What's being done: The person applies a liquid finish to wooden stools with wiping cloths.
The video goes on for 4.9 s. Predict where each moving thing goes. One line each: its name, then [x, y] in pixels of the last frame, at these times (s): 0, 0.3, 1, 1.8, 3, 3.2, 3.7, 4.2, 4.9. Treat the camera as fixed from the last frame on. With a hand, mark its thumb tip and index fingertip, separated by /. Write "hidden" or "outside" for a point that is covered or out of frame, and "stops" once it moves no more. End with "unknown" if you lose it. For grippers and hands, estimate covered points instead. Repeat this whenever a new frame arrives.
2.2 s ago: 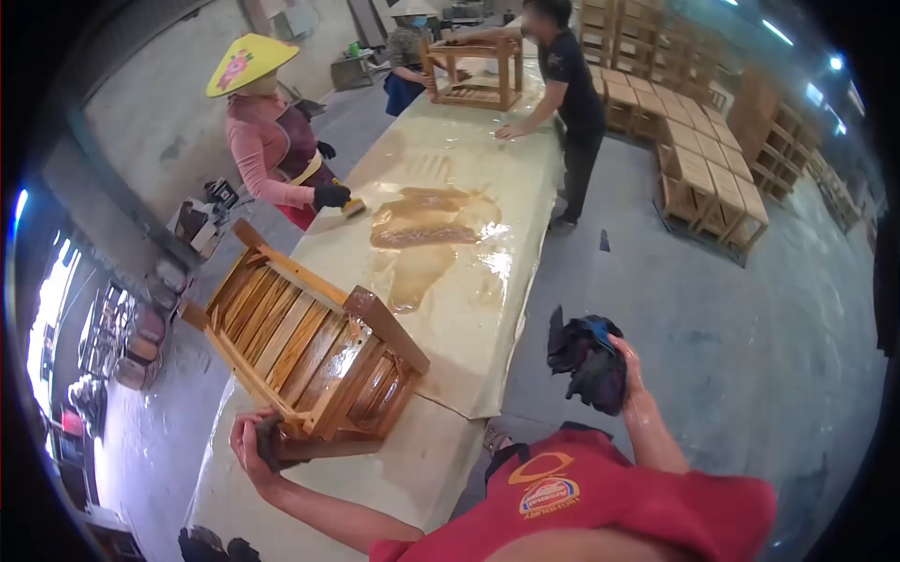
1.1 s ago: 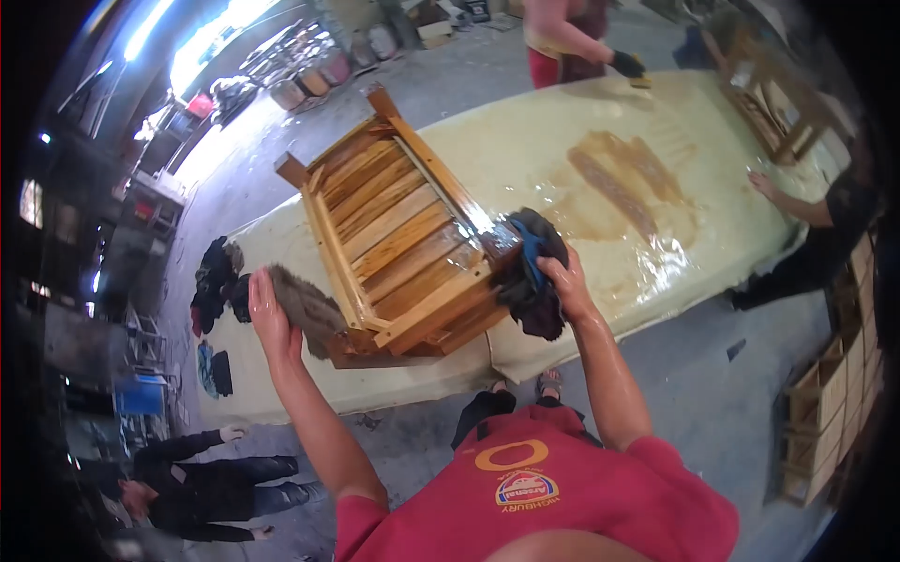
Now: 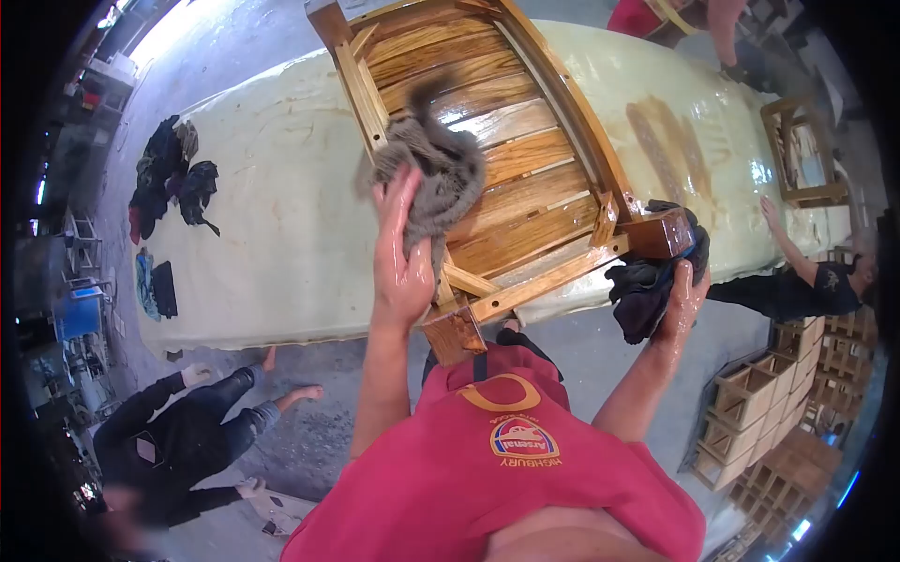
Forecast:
slatted wooden stool: [492, 169] [499, 182] [516, 201] [524, 212] [545, 233] [544, 205] [480, 147] [509, 151] [494, 154]
grey-brown wiping cloth: [433, 171] [424, 93] [428, 142] [401, 268] [458, 323] [465, 372] [447, 330] [458, 343] [493, 342]
black and blue cloth bundle: [654, 281] [651, 280] [644, 278] [537, 333] [701, 225] [697, 241] [641, 328] [639, 332] [622, 343]
left hand: [421, 227]/[417, 159] [373, 80]/[342, 53] [380, 107]/[382, 73] [444, 309]/[433, 291] [428, 332]/[437, 317] [425, 390]/[420, 362] [452, 313]/[445, 298] [461, 356]/[449, 357] [514, 350]/[508, 339]
right hand: [679, 259]/[688, 231] [679, 258]/[690, 233] [667, 251]/[681, 228] [533, 348]/[548, 310] [734, 205]/[732, 173] [710, 216]/[695, 182] [643, 350]/[649, 302] [635, 356]/[649, 299] [627, 354]/[631, 314]

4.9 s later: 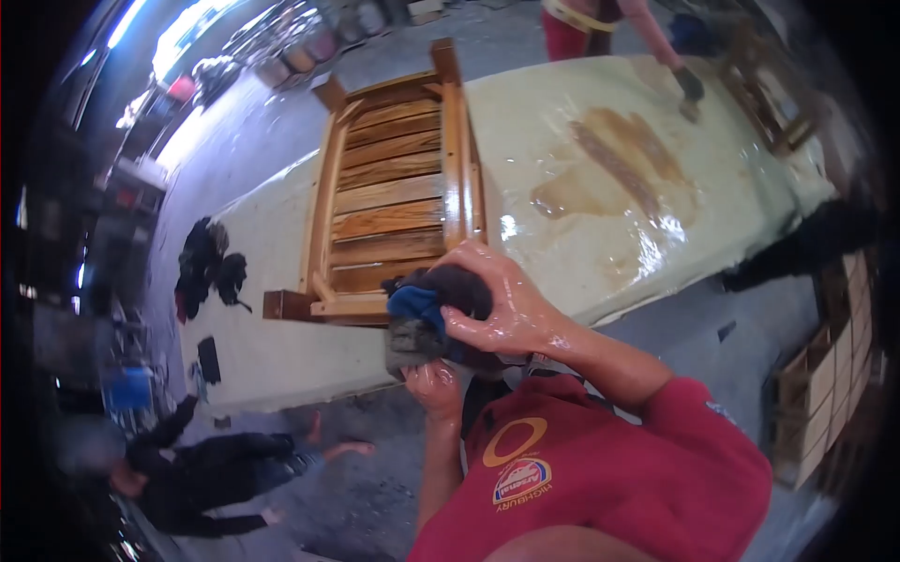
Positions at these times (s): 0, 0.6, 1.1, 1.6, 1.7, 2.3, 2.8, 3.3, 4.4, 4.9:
slatted wooden stool: [394, 204] [395, 206] [381, 213] [391, 198] [398, 189] [356, 201] [394, 187] [394, 186] [393, 193] [381, 228]
grey-brown wiping cloth: [412, 347] [389, 152] [380, 213] [416, 135] [405, 125] [391, 216] [371, 118] [407, 102] [352, 209] [375, 178]
black and blue cloth bundle: [439, 301] [438, 301] [432, 313] [439, 305] [438, 298] [440, 318] [431, 309] [430, 302] [419, 318] [416, 321]
left hand: [431, 352]/[428, 345] [412, 154]/[400, 152] [382, 270]/[395, 257] [440, 131]/[436, 131] [433, 117]/[428, 111] [418, 278]/[422, 253] [403, 100]/[374, 99] [426, 83]/[421, 74] [338, 249]/[328, 252] [375, 188]/[372, 177]
right hand: [452, 311]/[439, 275] [449, 306]/[442, 270] [450, 308]/[438, 276] [454, 305]/[440, 271] [451, 291]/[439, 259] [444, 307]/[432, 278] [446, 309]/[438, 271] [446, 308]/[440, 267] [435, 322]/[419, 287] [431, 320]/[422, 283]

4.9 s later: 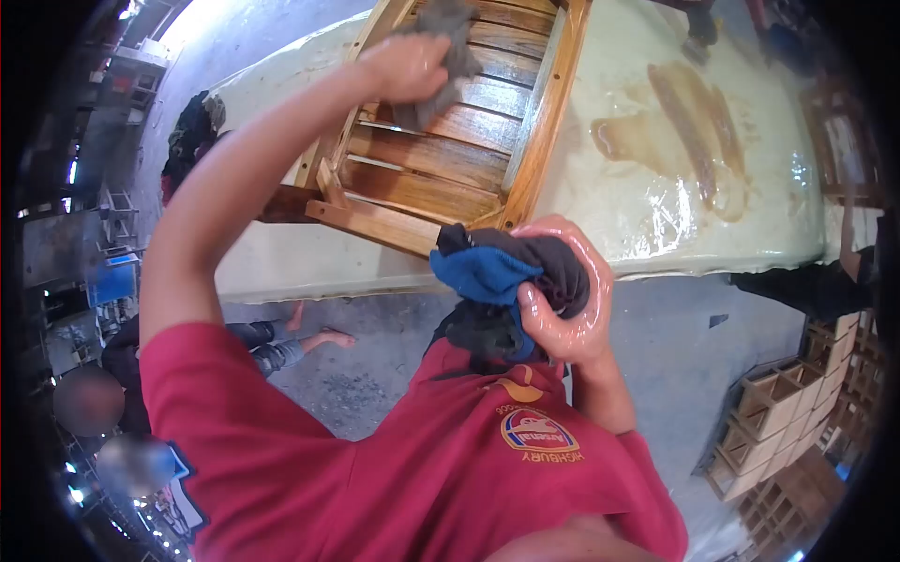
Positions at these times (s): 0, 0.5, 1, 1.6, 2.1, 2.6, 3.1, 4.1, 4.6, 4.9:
slatted wooden stool: [443, 126] [484, 107] [462, 136] [464, 147] [497, 181] [460, 172] [444, 141] [443, 169] [385, 156] [408, 131]
grey-brown wiping cloth: [439, 59] [498, 213] [520, 146] [500, 271] [538, 311] [507, 304] [361, 243] [356, 232] [322, 195] [341, 215]
black and blue cloth bundle: [503, 291] [600, 79] [584, 243] [629, 303] [702, 280] [679, 269] [620, 249] [605, 186] [566, 197] [523, 180]
left hand: [437, 71]/[433, 57] [496, 168]/[474, 140] [536, 94]/[526, 89] [534, 278]/[515, 274] [495, 303]/[481, 295] [481, 290]/[466, 290] [339, 218]/[322, 232] [357, 219]/[341, 222] [327, 206]/[338, 190] [356, 222]/[366, 213]
right hand: [527, 295]/[520, 235] [612, 57]/[624, 46] [589, 230]/[590, 200] [638, 291]/[633, 261] [710, 269]/[708, 245] [683, 255]/[679, 231] [631, 229]/[631, 207] [613, 186]/[632, 161] [583, 222]/[610, 165] [516, 181]/[562, 138]

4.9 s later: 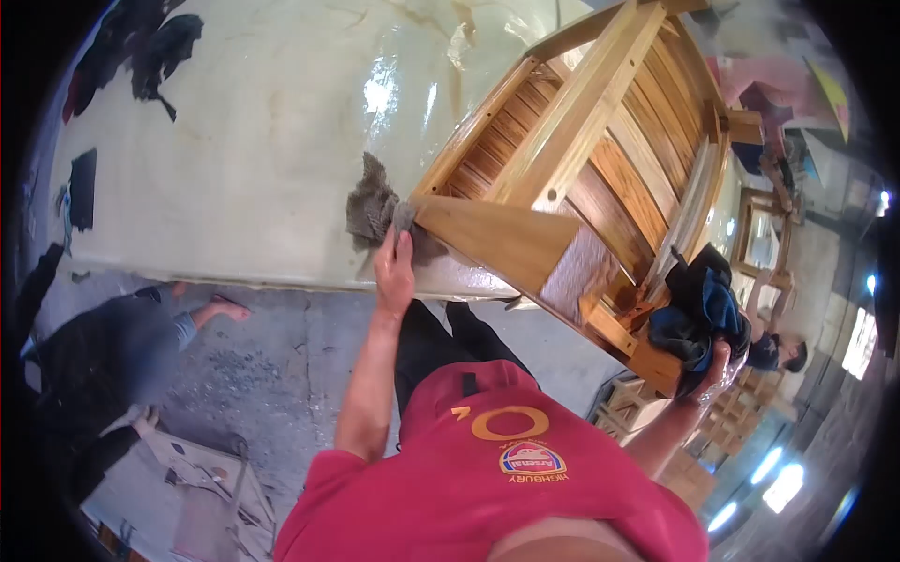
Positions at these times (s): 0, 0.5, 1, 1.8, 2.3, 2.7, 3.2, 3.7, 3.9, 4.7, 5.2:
slatted wooden stool: [598, 190] [612, 200] [614, 167] [469, 114] [353, 165] [465, 157] [480, 187] [479, 183] [471, 198] [416, 221] [416, 221]
grey-brown wiping cloth: [375, 208] [603, 76] [404, 87] [414, 272] [455, 340] [491, 381] [534, 513] [451, 445] [427, 312] [540, 415] [537, 318]
black and blue cloth bundle: [699, 316] [670, 305] [679, 298] [696, 288] [703, 251] [668, 196] [628, 260] [634, 296] [615, 305] [655, 309] [657, 266]
left hand: [408, 230]/[413, 215] [627, 46]/[629, 11] [360, 56]/[366, 48] [444, 243]/[395, 219] [485, 357]/[430, 298] [507, 392]/[484, 362] [549, 509]/[522, 520] [493, 404]/[470, 421] [430, 305]/[412, 300] [574, 383]/[579, 384] [511, 334]/[503, 319]
right hand: [721, 336]/[729, 303] [693, 314]/[695, 287] [697, 303]/[696, 285] [710, 281]/[705, 255] [720, 245]/[718, 229] [696, 175]/[677, 156] [653, 243]/[635, 217] [653, 279]/[642, 256] [624, 291]/[619, 265] [677, 308]/[667, 278] [669, 262]/[665, 246]

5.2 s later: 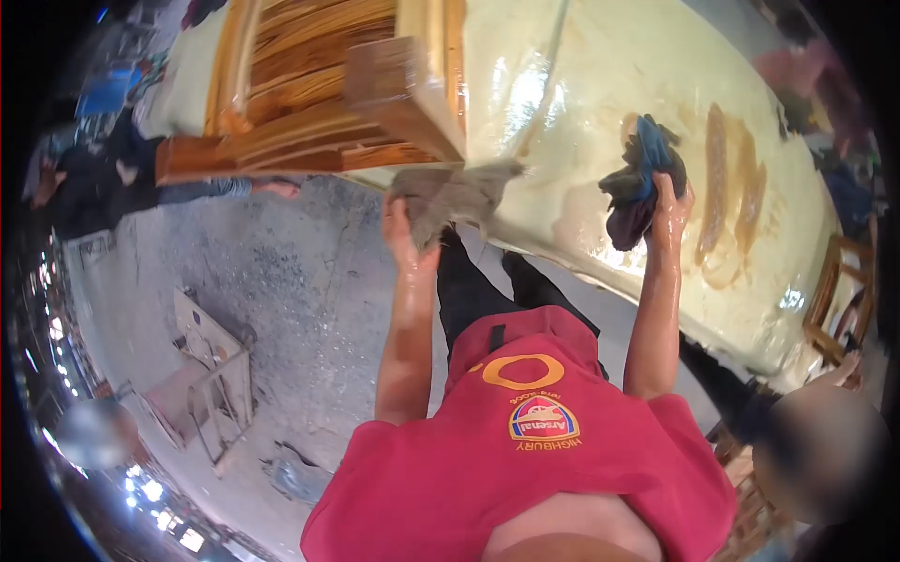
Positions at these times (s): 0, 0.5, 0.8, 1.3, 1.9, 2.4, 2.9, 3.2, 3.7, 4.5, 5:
slatted wooden stool: [330, 84] [330, 84] [330, 84] [330, 84] [330, 84] [330, 84] [330, 84] [330, 84] [330, 84] [340, 82] [313, 3]
grey-brown wiping cloth: [447, 197] [431, 128] [424, 31] [420, 14] [476, 81] [330, 74] [330, 82] [344, 132] [408, 121] [416, 129] [149, 283]
black and blue cloth bundle: [643, 183] [615, 223] [591, 198] [568, 171] [569, 175] [467, 21] [458, 43] [477, 131] [507, 118] [511, 128] [495, 105]
left hand: [401, 196]/[400, 180] [418, 116]/[407, 112] [423, 33]/[416, 21] [423, 13]/[420, 2] [476, 75]/[472, 73] [317, 43]/[305, 51] [317, 58]/[310, 66] [333, 119]/[317, 125] [397, 96]/[403, 108] [362, 131]/[364, 136] [123, 272]/[143, 222]
right hand: [658, 175]/[659, 159] [628, 213]/[629, 201] [596, 194]/[605, 188] [573, 172]/[580, 161] [574, 175]/[582, 165] [462, 28]/[470, 23] [460, 41]/[465, 41] [478, 148]/[473, 135] [516, 106]/[512, 99] [515, 119]/[516, 104] [513, 113]/[495, 58]

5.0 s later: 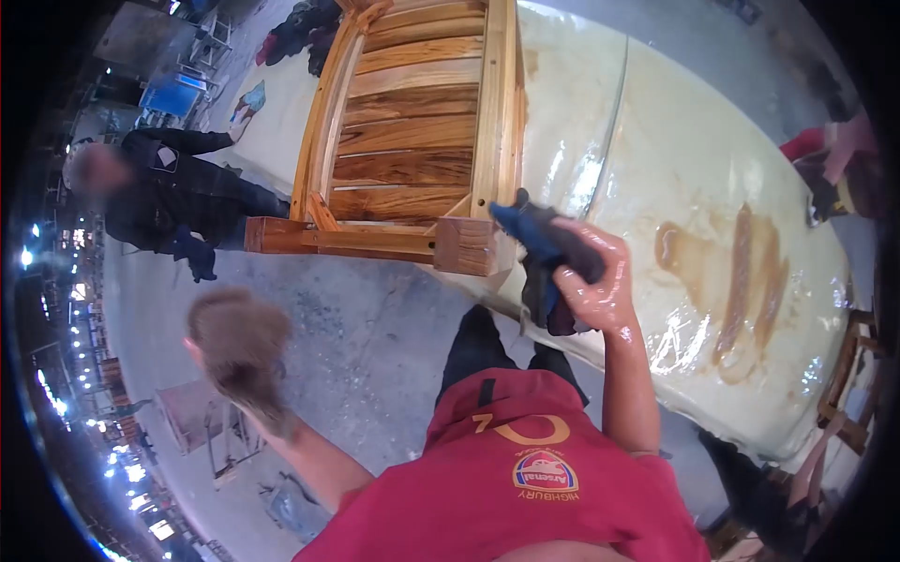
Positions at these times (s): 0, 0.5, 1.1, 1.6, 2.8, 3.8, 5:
slatted wooden stool: [408, 133] [430, 144] [499, 182] [441, 141] [404, 147] [404, 174] [391, 106]
grey-brown wiping cloth: [242, 348] [350, 234] [407, 110] hidden hidden [306, 284] [235, 152]
black and blue cloth bundle: [551, 260] [527, 210] [567, 250] [554, 236] [511, 261] [500, 292] [560, 97]
left hand: [219, 334]/[238, 293] [371, 266]/[368, 252] [422, 99]/[406, 87] [412, 112]/[416, 88] [428, 234]/[443, 214] [279, 284]/[288, 263] [211, 89]/[268, 65]
right hand: [564, 267]/[556, 216] [531, 193]/[565, 170] [577, 198]/[619, 220] [571, 203]/[619, 220] [550, 183]/[594, 194] [502, 279]/[529, 239] [515, 9]/[501, 22]

